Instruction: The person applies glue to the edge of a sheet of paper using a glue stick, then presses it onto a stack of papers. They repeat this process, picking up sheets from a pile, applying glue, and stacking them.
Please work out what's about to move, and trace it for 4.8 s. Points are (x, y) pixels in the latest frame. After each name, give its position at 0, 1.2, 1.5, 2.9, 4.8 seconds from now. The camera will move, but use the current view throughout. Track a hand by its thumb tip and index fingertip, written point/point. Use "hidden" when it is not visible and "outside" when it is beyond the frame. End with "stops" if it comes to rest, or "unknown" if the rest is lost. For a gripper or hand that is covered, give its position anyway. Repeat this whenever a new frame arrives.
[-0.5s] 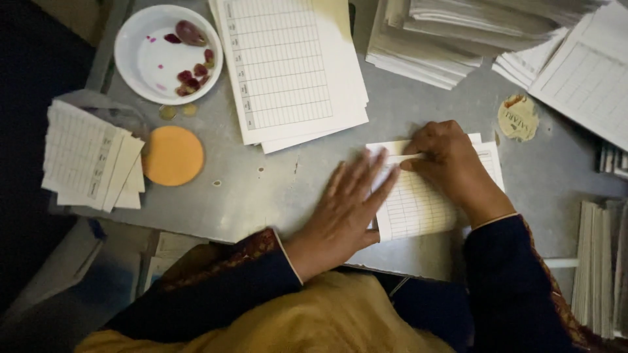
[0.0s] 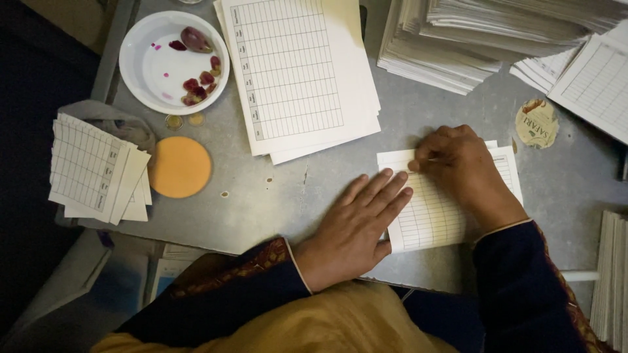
folded printed table sheets: (446, 198) (435, 196) (432, 191) (457, 179) (366, 159)
left hand: (389, 243)/(411, 191) (391, 244)/(413, 192) (394, 226)/(415, 198) (458, 213)/(478, 198) (346, 157)/(329, 123)
right hand: (412, 163)/(413, 161) (466, 208)/(456, 198) (463, 207)/(456, 200) (462, 266)/(453, 265) outside

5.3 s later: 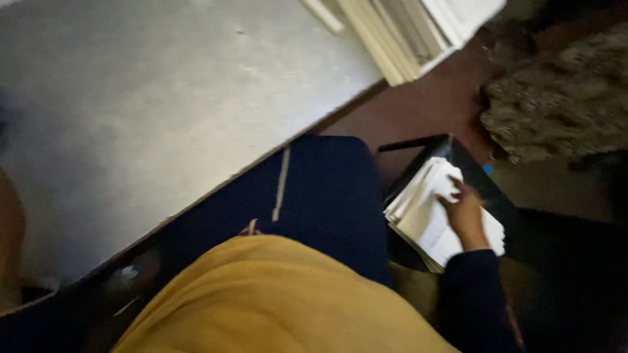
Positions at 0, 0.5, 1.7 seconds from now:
bunch of white printed sheets: (446, 216) (464, 219) hidden
right hand: (438, 196)/(452, 177) (421, 200)/(444, 197) unknown

